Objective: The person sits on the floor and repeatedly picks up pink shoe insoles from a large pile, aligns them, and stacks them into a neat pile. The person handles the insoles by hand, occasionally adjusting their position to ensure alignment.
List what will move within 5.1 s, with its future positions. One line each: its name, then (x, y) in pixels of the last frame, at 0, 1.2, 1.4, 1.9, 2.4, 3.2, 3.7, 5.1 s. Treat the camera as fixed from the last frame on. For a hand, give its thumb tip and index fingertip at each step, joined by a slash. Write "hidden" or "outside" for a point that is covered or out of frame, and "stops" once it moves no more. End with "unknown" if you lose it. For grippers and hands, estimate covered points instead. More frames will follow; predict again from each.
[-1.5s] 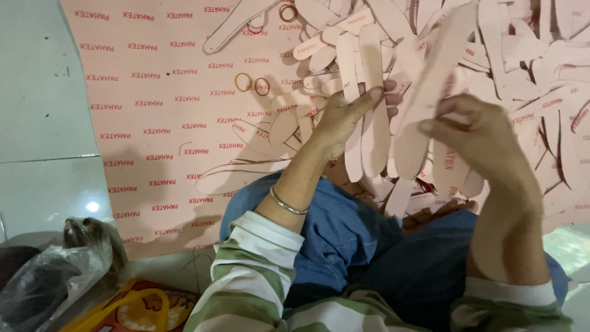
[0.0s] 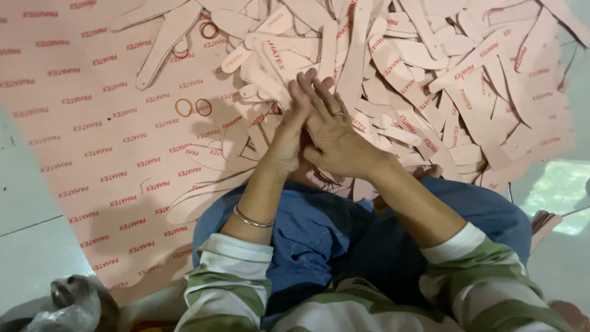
stack of pink insoles: (293, 97) (267, 130) (262, 123) (247, 126) (239, 131) (262, 95) (319, 129) (242, 90)
left hand: (298, 96)/(315, 76) (196, 87)/(220, 109) (196, 92)/(223, 109) (161, 85)/(184, 109) (135, 93)/(168, 106) (262, 86)/(278, 82) (331, 144)/(322, 144) (258, 87)/(257, 79)
right hand: (306, 147)/(295, 82) (286, 165)/(298, 115) (285, 156)/(296, 112) (285, 164)/(291, 131) (287, 176)/(295, 141) (296, 158)/(310, 126) (343, 88)/(341, 48) (357, 80)/(361, 69)

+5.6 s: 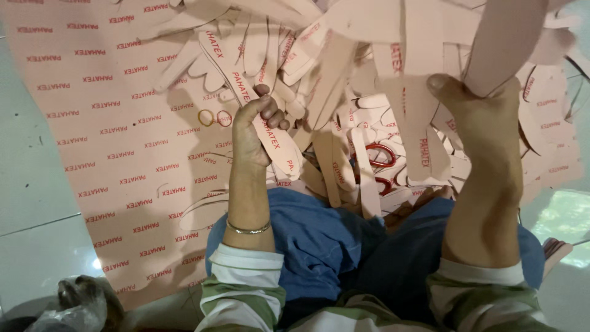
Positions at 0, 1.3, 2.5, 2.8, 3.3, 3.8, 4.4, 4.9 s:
stack of pink insoles: (251, 103) (192, 112) (259, 91) (308, 102) (242, 93) (225, 95) (206, 97) (204, 96)
pink insole: hidden hidden (344, 123) (326, 137) (280, 90) (263, 90) (245, 88) (246, 89)
left hand: (265, 98)/(265, 91) (201, 98)/(197, 90) (283, 105)/(280, 99) (315, 125)/(310, 121) (268, 90)/(267, 93) (247, 84)/(244, 85) (227, 84)/(225, 83) (226, 84)/(223, 84)
right hand: (431, 84)/(434, 76) (377, 112)/(390, 87) (387, 80)/(370, 80) (363, 84)/(349, 83) (319, 159)/(320, 118) (336, 156)/(347, 120) (376, 107)/(388, 103) (397, 88)/(400, 61)

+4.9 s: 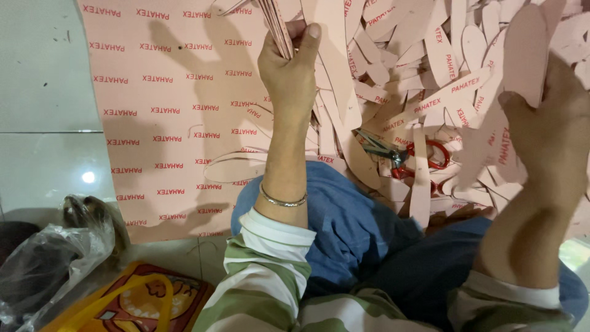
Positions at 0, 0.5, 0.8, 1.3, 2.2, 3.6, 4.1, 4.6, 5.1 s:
stack of pink insoles: (281, 37) (274, 37) (269, 42) (220, 46) (368, 52) (311, 55) (273, 46) (276, 46) (286, 50)
pink insole: (332, 41) (327, 41) (324, 42) (281, 37) hidden hidden hidden hidden hidden
pink insole: (444, 97) (444, 97) (444, 97) (432, 101) (419, 69) hidden hidden hidden hidden
left hand: (313, 28)/(306, 28) (306, 25)/(299, 25) (300, 22)/(293, 23) (242, 20)/(237, 22) (401, 70)/(395, 64) (317, 29)/(331, 54) (278, 19)/(295, 43) (285, 20)/(302, 45) (295, 22)/(308, 50)
right hand: (512, 91)/(532, 60) (492, 88)/(492, 57) (417, 131)/(422, 97) (436, 106)/(449, 103) (432, 102)/(447, 72) (371, 123)/(370, 107) (366, 139)/(393, 99) (377, 128)/(401, 88) (377, 115)/(382, 91)

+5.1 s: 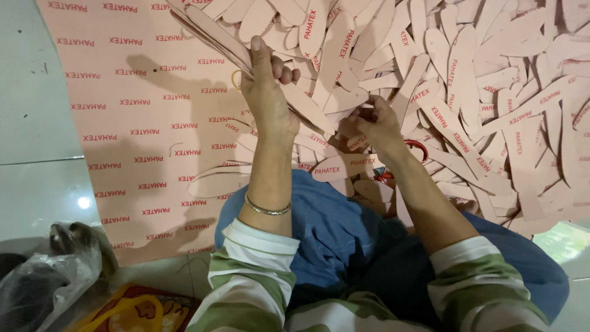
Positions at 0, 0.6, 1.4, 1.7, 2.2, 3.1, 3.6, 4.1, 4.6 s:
stack of pink insoles: (251, 66) (165, 65) (274, 42) (276, 41) (274, 43) (410, 115) (372, 105) (331, 88) (325, 83)
pink insole: hidden hidden hidden hidden hidden (458, 160) (432, 137) hidden hidden
left hand: (256, 40)/(273, 65) (181, 41)/(205, 62) (290, 50)/(278, 36) (291, 49)/(279, 37) (289, 49)/(277, 37) (413, 139)/(409, 122) (403, 114)/(393, 120) (342, 59)/(356, 70) (330, 59)/(345, 60)
right hand: (352, 120)/(355, 97) (428, 61)/(437, 36) (521, 6)/(521, 1) (359, 89)/(358, 96) (357, 91)/(363, 94) (458, 122)/(464, 116) (492, 90)/(485, 93) (386, 53)/(394, 58) (377, 38)/(384, 38)

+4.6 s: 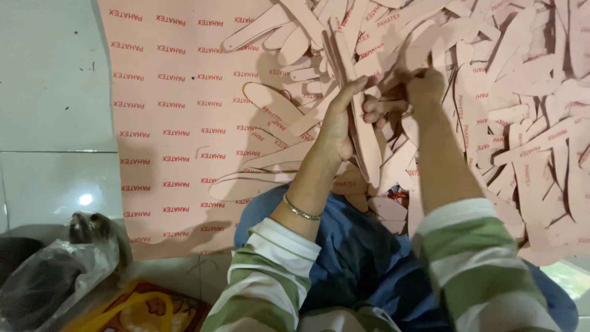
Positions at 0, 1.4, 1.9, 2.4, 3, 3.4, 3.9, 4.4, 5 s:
stack of pink insoles: (355, 103) (395, 181) (392, 156) (413, 119) (379, 145) (409, 188) (383, 144) (400, 119) (420, 121)
left hand: (362, 82)/(375, 85) (392, 199)/(389, 190) (395, 156)/(411, 146) (422, 139)/(399, 118) (403, 119)/(394, 111) (437, 168)/(442, 171) (388, 118)/(385, 111) (410, 129)/(427, 116) (419, 148)/(422, 146)
right hand: (400, 68)/(407, 68) (412, 186)/(408, 169) (411, 168)/(421, 164) (408, 157)/(406, 159) (399, 165)/(395, 159) (448, 139)/(426, 118) (388, 173)/(394, 159) (394, 160)/(401, 159) (423, 131)/(435, 121)

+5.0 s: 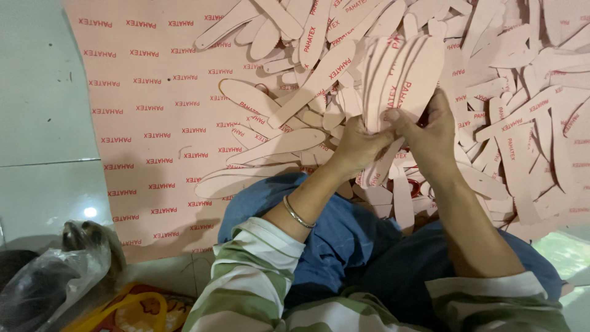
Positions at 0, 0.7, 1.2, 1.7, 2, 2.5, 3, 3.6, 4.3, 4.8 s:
stack of pink insoles: (392, 101) (361, 93) (370, 95) (366, 92) (368, 93) (363, 92) (369, 90) (357, 92) (356, 93) (364, 94)
fanned bunch of pink insoles: hidden (451, 110) (448, 94) (426, 95) (435, 92) (429, 94) (419, 99) (441, 94) (444, 93) (408, 103)
left hand: (394, 129)/(398, 127) (382, 112)/(380, 101) (380, 109)/(394, 104) (381, 109)/(389, 103) (379, 106)/(387, 113) (375, 106)/(386, 102) (379, 107)/(387, 108) (368, 101)/(383, 102) (364, 96)/(378, 97) (377, 111)/(381, 114)
right hand: (394, 111)/(406, 100) (440, 97)/(433, 82) (446, 90)/(434, 87) (423, 96)/(420, 96) (423, 104)/(419, 94) (420, 101)/(420, 93) (406, 114)/(407, 103) (433, 95)/(432, 90) (435, 95)/(430, 90) (394, 117)/(393, 106)

